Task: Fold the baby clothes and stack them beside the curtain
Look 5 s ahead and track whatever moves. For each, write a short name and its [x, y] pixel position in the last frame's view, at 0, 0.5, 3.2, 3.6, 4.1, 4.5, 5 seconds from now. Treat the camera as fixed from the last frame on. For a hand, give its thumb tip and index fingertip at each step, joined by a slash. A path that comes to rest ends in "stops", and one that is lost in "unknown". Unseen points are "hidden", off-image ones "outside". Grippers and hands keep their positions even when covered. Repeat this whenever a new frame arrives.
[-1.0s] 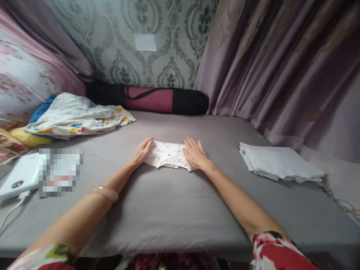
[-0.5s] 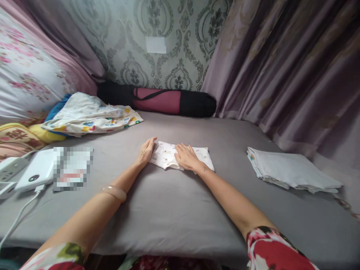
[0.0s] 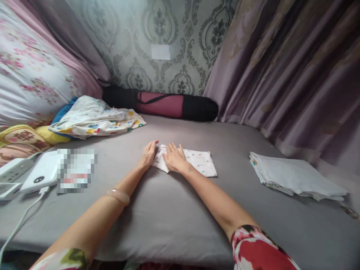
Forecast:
folded white dotted baby garment: [186, 160] [186, 160] [331, 174] [331, 171] [309, 174] [295, 173] [307, 171]
left hand: [155, 142]/[160, 142] [157, 143]/[160, 142] [289, 157]/[290, 154] [287, 160]/[284, 156] [277, 170]/[269, 164] unknown
right hand: [163, 154]/[166, 146] [161, 150]/[163, 143] [347, 180]/[344, 172] [352, 176]/[348, 168] [333, 181]/[326, 175] [332, 182]/[328, 177] [317, 169]/[308, 162]

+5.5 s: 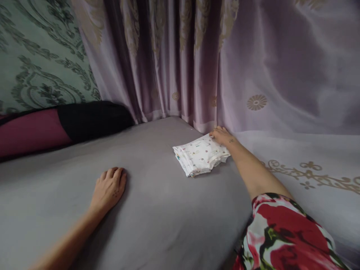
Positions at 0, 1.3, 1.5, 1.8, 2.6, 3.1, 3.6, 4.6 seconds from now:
left hand: [125, 175]/[123, 170] [124, 176]/[123, 171] [124, 176]/[124, 170] [124, 176]/[123, 170] [124, 175]/[123, 170] [124, 174]/[125, 172] [116, 182]/[120, 176] unknown
right hand: [213, 138]/[209, 138] [184, 146]/[183, 147] [186, 144]/[183, 140] [193, 139]/[204, 136] [211, 135]/[214, 138] [182, 149]/[183, 142] [179, 151]/[181, 143] [124, 195]/[127, 179]

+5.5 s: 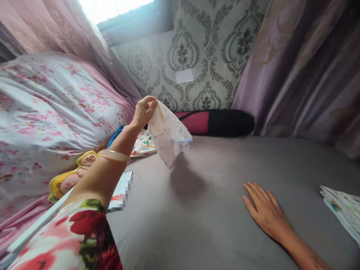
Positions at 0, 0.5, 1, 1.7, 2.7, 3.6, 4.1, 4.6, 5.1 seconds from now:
white baby shirt with blue trim: [168, 135] [194, 148] [215, 161] [228, 185] [230, 188] [224, 182] [219, 168] [223, 169] [230, 191]
left hand: [156, 103]/[157, 103] [193, 110]/[194, 106] [206, 126]/[208, 121] [212, 167]/[205, 157] [200, 164]/[200, 156] [198, 148]/[194, 148] [193, 134]/[188, 135] [194, 127]/[189, 130] [184, 147]/[181, 142]
right hand: [246, 199]/[244, 186] [245, 194]/[241, 185] [220, 148]/[219, 149] [235, 157]/[233, 164] [251, 171]/[250, 170] [247, 155]/[246, 158] [256, 137]/[249, 136] [253, 132]/[250, 133] [280, 155]/[270, 145]

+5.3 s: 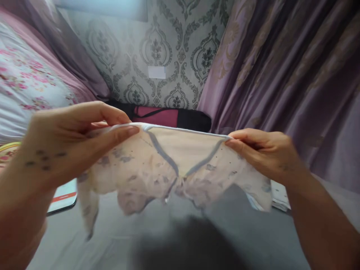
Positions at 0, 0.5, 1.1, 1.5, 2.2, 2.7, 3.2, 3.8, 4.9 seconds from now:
white baby shirt with blue trim: [180, 171] [173, 205] [174, 181] [173, 166] [174, 165] [180, 164] [174, 162] [174, 161] [172, 164]
left hand: [132, 126]/[124, 123] [161, 165]/[155, 169] [162, 153]/[160, 156] [164, 144]/[161, 146] [167, 144]/[164, 145] [186, 152]/[188, 151] [191, 155]/[193, 154] [195, 156]/[194, 152] [194, 158]/[194, 154]
right hand: [230, 143]/[224, 142] [191, 170]/[194, 173] [189, 159]/[192, 159] unknown

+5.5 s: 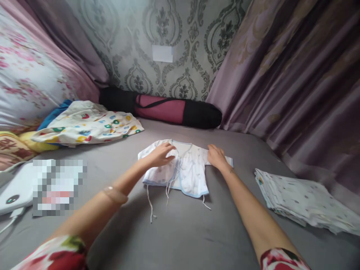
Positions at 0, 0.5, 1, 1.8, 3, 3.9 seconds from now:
left hand: [174, 156]/[177, 150] [147, 164]/[147, 162] [131, 138]/[129, 139] [153, 153]/[152, 154] [178, 169]/[175, 172] [182, 202]/[185, 198]
right hand: [210, 152]/[206, 146] [163, 146]/[162, 142] [161, 148]/[164, 140] [181, 152]/[178, 155] [187, 165]/[184, 159] [175, 167]/[173, 163]

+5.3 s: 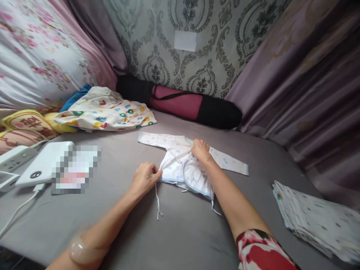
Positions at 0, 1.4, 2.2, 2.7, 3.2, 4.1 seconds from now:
left hand: [160, 171]/[156, 175] [149, 178]/[148, 181] [161, 181]/[157, 171] [157, 178]/[160, 168] [158, 180]/[161, 177] [212, 197]/[210, 196]
right hand: [195, 150]/[193, 147] [215, 154]/[209, 151] [214, 193]/[214, 194] [213, 194]/[213, 188] [215, 192]/[212, 192] [222, 169]/[218, 168]

